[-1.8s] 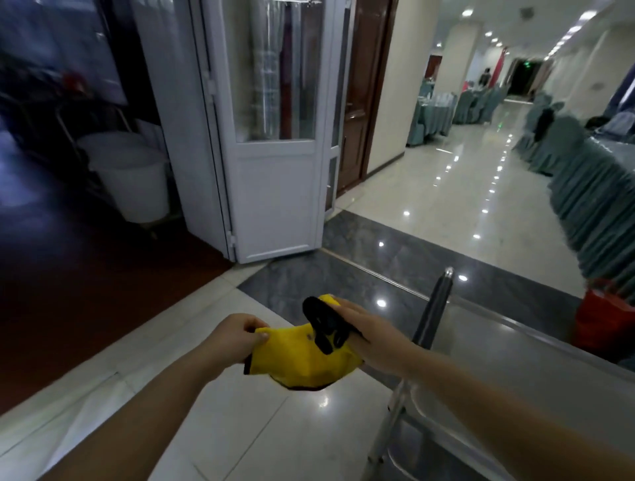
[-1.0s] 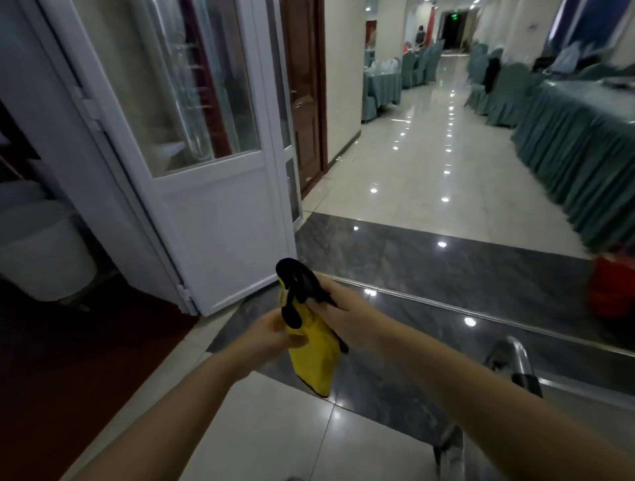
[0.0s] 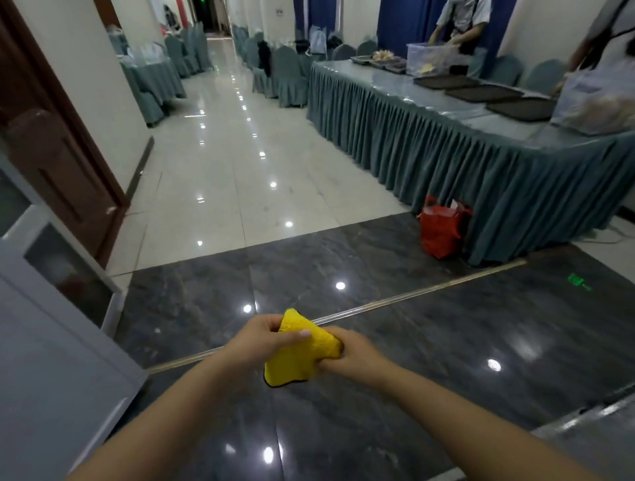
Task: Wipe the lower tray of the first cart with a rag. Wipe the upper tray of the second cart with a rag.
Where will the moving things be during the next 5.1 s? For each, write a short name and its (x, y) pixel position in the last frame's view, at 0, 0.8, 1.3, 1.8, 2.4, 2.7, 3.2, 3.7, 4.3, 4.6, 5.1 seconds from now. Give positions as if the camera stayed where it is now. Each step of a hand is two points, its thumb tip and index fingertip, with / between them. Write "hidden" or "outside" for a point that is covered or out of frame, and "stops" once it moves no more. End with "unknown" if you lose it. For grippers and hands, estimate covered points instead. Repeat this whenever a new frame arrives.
yellow rag with black trim: (299, 349) (424, 227) (566, 250) outside (568, 369) (583, 428) (592, 436) (615, 470) outside outside outside
left hand: (309, 333)/(305, 332) (423, 215)/(427, 209) (560, 222)/(572, 211) outside (631, 333)/outside (625, 388)/outside (622, 417)/outside (623, 409)/outside outside outside outside
right hand: (316, 366)/(309, 337) (428, 239)/(444, 230) (578, 244)/(584, 248) outside (589, 377)/(589, 398) (591, 428)/(591, 447) (594, 420)/(619, 450) outside outside outside outside

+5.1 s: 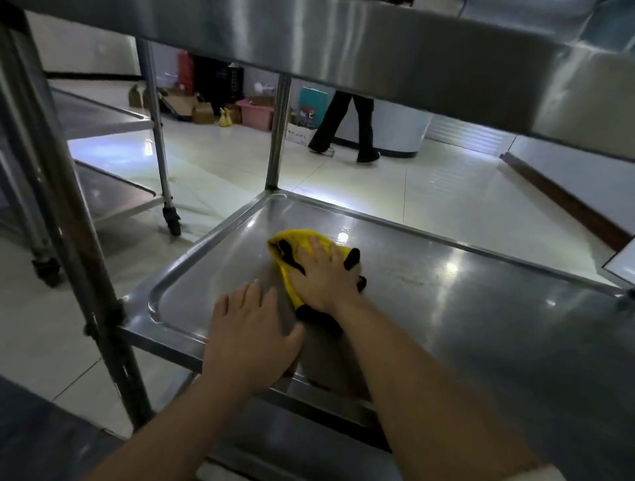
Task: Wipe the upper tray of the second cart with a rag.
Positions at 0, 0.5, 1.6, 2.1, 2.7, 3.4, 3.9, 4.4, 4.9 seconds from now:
yellow rag with black trim: (313, 273) (470, 302) (499, 314) outside outside outside (591, 424) outside outside
left hand: (302, 318)/(278, 289) (311, 318)/(288, 290) (463, 381)/(434, 319) (473, 377)/(443, 321) (474, 383)/(441, 327) (485, 377)/(444, 341) (470, 369)/(443, 380) (418, 471)/(416, 426) (311, 445)/(304, 404)
right hand: (288, 266)/(295, 241) (444, 291)/(460, 276) (484, 322)/(487, 293) outside outside outside/(632, 401) (571, 442)/(560, 388) outside/(521, 461) outside/(422, 463)

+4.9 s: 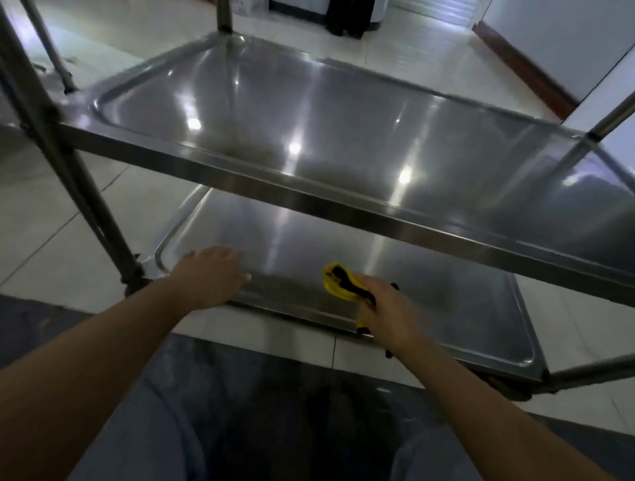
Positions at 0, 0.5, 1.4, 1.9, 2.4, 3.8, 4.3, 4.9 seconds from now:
yellow rag with black trim: (352, 291) (369, 294) (321, 272) (311, 272) (258, 235) (414, 315) (383, 296) (343, 240)
left hand: (250, 272)/(243, 246) (254, 285)/(224, 256) (232, 288)/(186, 250) (240, 291)/(198, 246) (247, 290)/(205, 246) (298, 295)/(279, 262) (290, 280)/(272, 253) (303, 289)/(283, 248)
right hand: (359, 298)/(350, 273) (351, 304)/(361, 282) (293, 271)/(313, 257) (307, 289)/(309, 268) (243, 248)/(245, 228) (390, 354)/(406, 313) (372, 319)/(379, 292) (323, 249)/(332, 231)

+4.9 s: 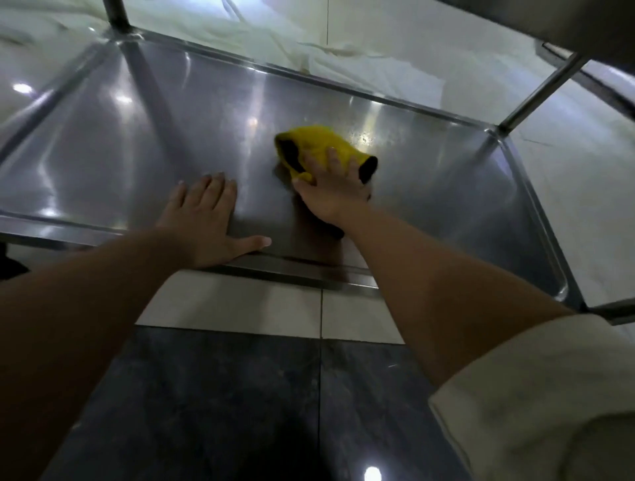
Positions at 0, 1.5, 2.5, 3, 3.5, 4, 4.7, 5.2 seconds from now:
yellow rag with black trim: (323, 161) (528, 239) hidden hidden hidden hidden hidden outside
left hand: (268, 238)/(233, 178) (372, 257)/(340, 196) unknown
right hand: (296, 176)/(306, 150) (519, 267)/(519, 239) unknown

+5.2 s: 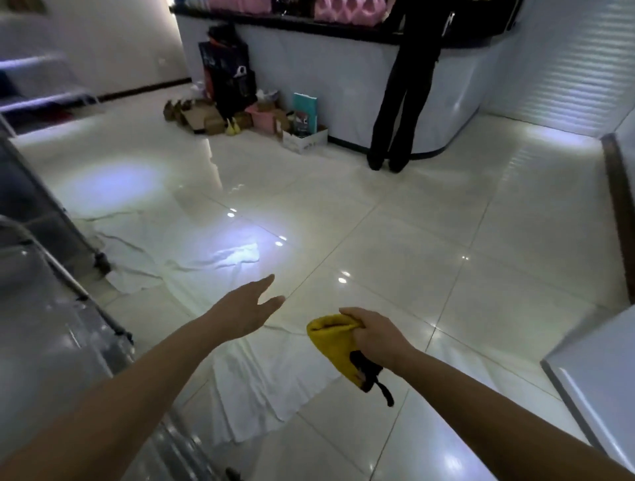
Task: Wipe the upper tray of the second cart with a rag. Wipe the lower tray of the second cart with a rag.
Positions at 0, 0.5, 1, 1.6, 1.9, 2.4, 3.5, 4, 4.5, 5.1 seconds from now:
yellow rag with black trim: (343, 347) (299, 257) (191, 245) (95, 259) (102, 268) (149, 328) (130, 370) (152, 412) (113, 410) (145, 434)
left hand: (282, 294)/(272, 272) (247, 288)/(225, 273) (156, 282)/(126, 273) (97, 296)/(67, 307) (116, 299)/(95, 313) (171, 356)/(159, 371) (183, 407)/(169, 427) (184, 405)/(171, 432) (182, 433)/(184, 467) (192, 444)/outside
right hand: (357, 329)/(338, 307) (311, 252)/(292, 250) (186, 233)/(169, 236) (85, 248)/(67, 263) (94, 259)/(86, 279) (140, 326)/(134, 337) (144, 371)/(128, 378) (169, 409)/(152, 426) (126, 419)/(105, 427) (160, 428)/(145, 441)

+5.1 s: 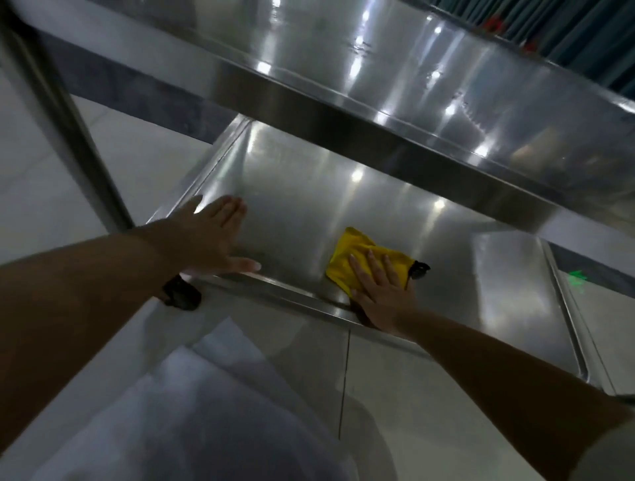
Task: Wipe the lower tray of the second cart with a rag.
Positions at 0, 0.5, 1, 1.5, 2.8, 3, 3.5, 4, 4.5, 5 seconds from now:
yellow rag with black trim: (367, 265) (324, 257) (296, 252) (247, 228) (219, 247) (277, 279) (361, 289) (482, 318) (517, 323) (486, 305)
left hand: (259, 262)/(245, 199) (220, 282)/(208, 215) (216, 279)/(198, 212) (212, 279)/(190, 208) (187, 296)/(184, 215) (209, 292)/(190, 217) (306, 284)/(291, 264) (330, 298)/(340, 262) (394, 308)/(380, 268) (396, 306)/(386, 271)
right hand: (351, 289)/(357, 255) (299, 275)/(306, 245) (284, 278)/(282, 250) (233, 253)/(226, 226) (197, 274)/(192, 241) (276, 307)/(267, 274) (338, 317)/(342, 281) (445, 311)/(462, 295) (495, 340)/(505, 314) (475, 327)/(477, 300)

